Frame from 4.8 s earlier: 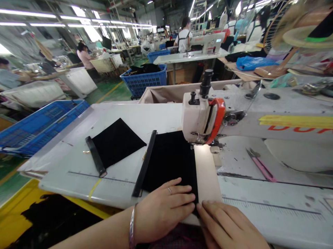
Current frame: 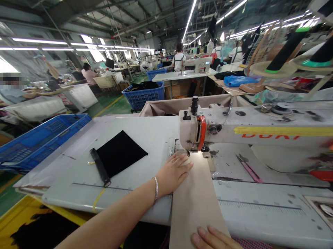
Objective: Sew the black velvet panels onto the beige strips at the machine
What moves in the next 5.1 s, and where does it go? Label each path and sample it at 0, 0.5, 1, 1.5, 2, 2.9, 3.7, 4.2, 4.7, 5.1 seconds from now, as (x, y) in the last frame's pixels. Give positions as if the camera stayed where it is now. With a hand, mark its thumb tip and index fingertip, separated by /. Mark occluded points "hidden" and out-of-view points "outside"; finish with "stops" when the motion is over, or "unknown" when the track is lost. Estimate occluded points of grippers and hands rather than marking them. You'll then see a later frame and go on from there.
black velvet zipper panel: (118, 155) (127, 155) (117, 173) (167, 209) (172, 208) (170, 211) (170, 185) (170, 174) (170, 157) (168, 148)
beige strip: (197, 204) (186, 198) (193, 210) (209, 220) (211, 220) (212, 225) (206, 195) (203, 182) (200, 170) (199, 162)
left hand: (187, 174)/(194, 165) (133, 137)/(134, 134) (91, 128)/(102, 139) (185, 163)/(184, 162) (184, 157)/(184, 156) (184, 167)/(189, 162) (186, 218)/(199, 198) (190, 222)/(197, 209) (184, 195)/(191, 193) (184, 179)/(190, 177)

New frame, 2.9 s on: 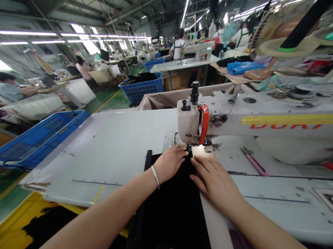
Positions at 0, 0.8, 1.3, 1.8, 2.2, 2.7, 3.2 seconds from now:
black velvet zipper panel: (171, 207) (170, 183) (170, 170) (169, 152) (167, 142) (168, 133) (167, 127)
beige strip: (214, 221) (209, 191) (205, 178) (202, 165) (201, 157) (200, 152) (201, 149)
left hand: (185, 162)/(191, 157) (187, 215)/(201, 195) (191, 220)/(199, 206) (185, 191)/(192, 189) (185, 175)/(192, 173) (184, 162)/(191, 162) (185, 152)/(189, 153)

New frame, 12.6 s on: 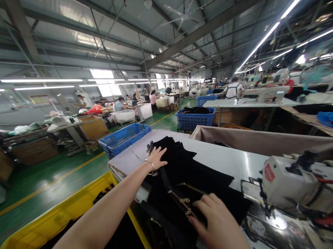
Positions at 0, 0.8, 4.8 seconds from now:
stack of black velvet panels: (190, 187) (182, 196) (172, 157)
left hand: (168, 164)/(165, 150) (157, 173)/(147, 163) unknown
right hand: (195, 215)/(195, 205) (197, 185)/(195, 176) unknown

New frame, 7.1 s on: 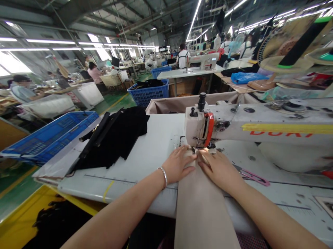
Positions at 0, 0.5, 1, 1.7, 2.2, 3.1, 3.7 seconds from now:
beige strip: (202, 207) (201, 201) (196, 184) (204, 208) (214, 213) (218, 219) (216, 215)
black velvet zipper panel: hidden hidden hidden (158, 197) (173, 204) (179, 207) (178, 204)
left hand: (195, 169)/(197, 156) (196, 172)/(198, 157) (126, 140)/(127, 137) (174, 151)/(172, 148) (190, 156)/(191, 156) (190, 151)/(191, 154) (190, 159)/(196, 157)
right hand: (204, 163)/(200, 152) (202, 165)/(199, 153) (202, 167)/(197, 157) (198, 173)/(195, 158) stops

